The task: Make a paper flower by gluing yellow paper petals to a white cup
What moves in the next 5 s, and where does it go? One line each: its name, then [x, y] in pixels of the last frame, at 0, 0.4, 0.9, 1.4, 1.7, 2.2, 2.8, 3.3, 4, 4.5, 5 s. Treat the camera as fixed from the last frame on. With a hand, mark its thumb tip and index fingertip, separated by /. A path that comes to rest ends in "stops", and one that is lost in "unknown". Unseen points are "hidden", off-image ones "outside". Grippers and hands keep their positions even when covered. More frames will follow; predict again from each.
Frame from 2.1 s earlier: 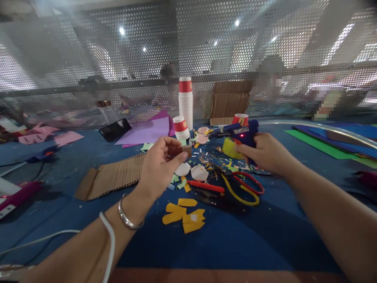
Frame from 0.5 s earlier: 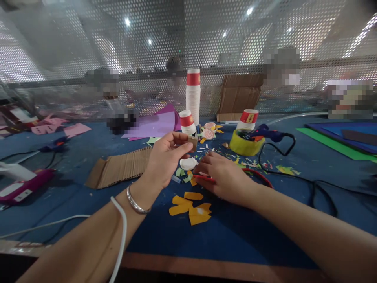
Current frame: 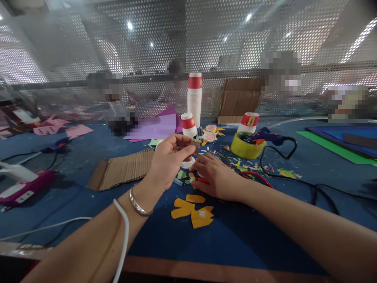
small brown cardboard piece: [195, 145] [196, 146] [194, 148] [203, 161] [204, 163] [206, 160] [204, 158] [204, 158] [204, 156] [208, 151] [204, 151]
yellow paper petal: [198, 177] [201, 172] [204, 165] [211, 155] [212, 155] [213, 153] [212, 151] [212, 151] [203, 145] [202, 144] [192, 143]
left hand: [198, 147]/[193, 142] [198, 148]/[193, 142] [196, 150]/[193, 145] [207, 163]/[203, 157] [210, 165]/[203, 158] [213, 162]/[204, 159] [211, 160]/[203, 157] [213, 160]/[203, 157] [207, 156]/[203, 153] [213, 156]/[210, 152] [205, 151]/[204, 144]
right hand: [193, 182]/[191, 174] [195, 182]/[194, 179] [208, 162]/[212, 162] [212, 153]/[218, 153] [211, 153]/[218, 153] [211, 154]/[217, 154] [208, 158]/[210, 159] [207, 158]/[209, 162] [206, 159]/[210, 160] [209, 159]/[213, 160] [253, 128]/[256, 130]

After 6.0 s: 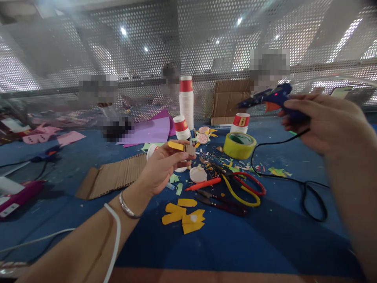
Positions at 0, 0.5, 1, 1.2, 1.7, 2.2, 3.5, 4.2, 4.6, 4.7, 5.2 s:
blue hot glue gun: [276, 98] [263, 107] [239, 128] [235, 132] [230, 136] [231, 135] [231, 136] [244, 127] [265, 124] [261, 128] hidden
left hand: [191, 153]/[190, 143] [187, 152]/[184, 142] [185, 150]/[182, 140] [186, 151]/[182, 141] [189, 152]/[185, 143] stops
right hand: [281, 106]/[288, 104] [252, 118]/[263, 124] [228, 145]/[245, 157] [226, 150]/[244, 161] [226, 152]/[240, 160] [227, 152]/[241, 160] [229, 150]/[241, 157] [239, 143]/[254, 151] [259, 135]/[276, 144] [256, 137]/[272, 144] [229, 144]/[229, 147]

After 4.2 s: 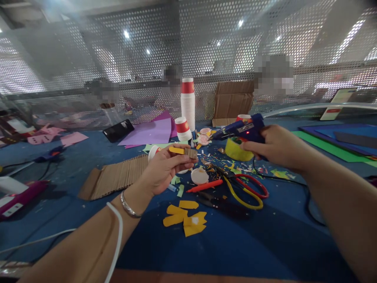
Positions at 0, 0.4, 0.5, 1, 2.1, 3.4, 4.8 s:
blue hot glue gun: [246, 128] [268, 126] [264, 130] hidden [261, 138] stops
small brown cardboard piece: [190, 153] [192, 155] [193, 155] [190, 152] [192, 156] [190, 158] [201, 146]
yellow paper petal: [177, 150] [179, 152] [179, 152] [176, 149] [179, 153] [176, 154] [190, 141]
yellow paper petal: [188, 204] [188, 204] [188, 204] [188, 204] [200, 162] [199, 162] [209, 150]
left hand: [192, 157]/[189, 147] [194, 159]/[190, 149] [194, 159]/[190, 149] [192, 156]/[189, 146] [195, 161]/[192, 150] [200, 163]/[189, 149] [197, 174]/[195, 173]
right hand: [241, 145]/[257, 153] [261, 137]/[279, 145] [259, 139]/[276, 146] [231, 146]/[232, 148] [200, 161]/[207, 165] [200, 162]/[207, 166] [212, 151]/[213, 157]

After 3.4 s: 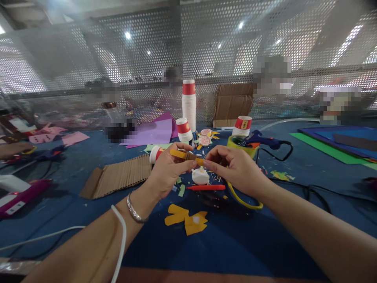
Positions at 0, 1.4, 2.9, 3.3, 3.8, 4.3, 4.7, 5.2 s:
small brown cardboard piece: [191, 158] [202, 147] [196, 155] [193, 165] [195, 167] [196, 162] [200, 162] [200, 160]
yellow paper petal: [178, 154] [191, 142] [184, 153] [180, 163] [182, 161] [183, 155] [186, 155] [186, 154]
yellow paper petal: [200, 162] [211, 150] [204, 156] [205, 165] [205, 170] [204, 166] hidden hidden
white paper cup bottom: [200, 177] [202, 178] [187, 168] [191, 167] [192, 164] [194, 159] [197, 159] [197, 159]
left hand: [201, 163]/[191, 150] [198, 174]/[196, 173] [189, 161]/[184, 156] [186, 159]/[184, 151] [196, 165]/[185, 148] [200, 162]/[183, 138] [202, 161]/[189, 142] [204, 160]/[202, 154]
right hand: [202, 163]/[208, 166] [213, 152]/[214, 157] [210, 158]/[208, 160] [207, 166]/[201, 167] [208, 171]/[196, 167] [203, 168]/[199, 154] [204, 164]/[203, 155] [204, 163]/[205, 155]

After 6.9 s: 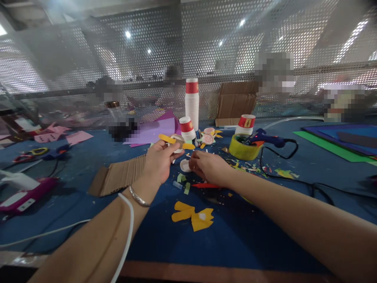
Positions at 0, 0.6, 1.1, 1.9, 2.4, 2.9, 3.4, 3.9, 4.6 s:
small brown cardboard piece: [179, 144] [181, 144] [183, 148] [193, 154] [194, 150] [191, 144] [185, 138] [203, 156] hidden
yellow paper petal: [167, 139] [169, 140] [171, 142] [180, 152] [181, 148] [178, 143] [171, 139] [192, 157] [197, 164]
yellow paper petal: [188, 146] [190, 148] [192, 151] [201, 154] [203, 152] [202, 143] [195, 137] hidden hidden
white paper cup bottom: [177, 145] [179, 148] [181, 149] [190, 152] [193, 154] [191, 148] [184, 144] [200, 158] [202, 160]
white paper cup bottom: [186, 166] [204, 164] [206, 161] [211, 155] [213, 155] [215, 150] [221, 153] [211, 156] [210, 158]
left hand: [184, 143]/[179, 143] [184, 143]/[181, 140] [184, 147]/[181, 139] [190, 160]/[194, 150] [196, 160]/[195, 147] [196, 155]/[191, 141] [193, 149]/[181, 132] [211, 170]/[201, 149] [214, 175]/[206, 154]
right hand: [195, 168]/[191, 171] [211, 161]/[210, 161] unknown

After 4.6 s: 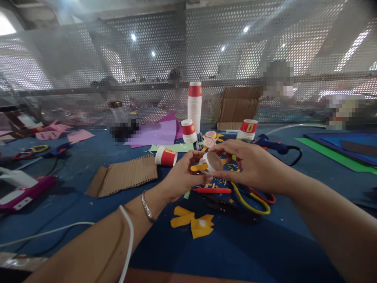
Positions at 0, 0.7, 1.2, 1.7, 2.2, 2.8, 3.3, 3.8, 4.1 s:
white paper cup bottom: [213, 163] [216, 165] [216, 167] [215, 169] [215, 171] [217, 167] [217, 166] stops
left hand: [216, 180]/[208, 158] [214, 174]/[212, 154] [220, 183]/[215, 150] [220, 186]/[217, 155] [218, 187]/[217, 151] [220, 182]/[213, 144] [217, 174]/[207, 142] [215, 174]/[204, 143] [215, 172]/[200, 142]
right hand: [214, 174]/[210, 155] [215, 176]/[212, 161] [214, 180]/[212, 161] [214, 181]/[212, 163] [214, 183]/[212, 165] [216, 180]/[215, 163] [215, 177]/[212, 163] [213, 177]/[210, 164] [213, 176]/[208, 162]

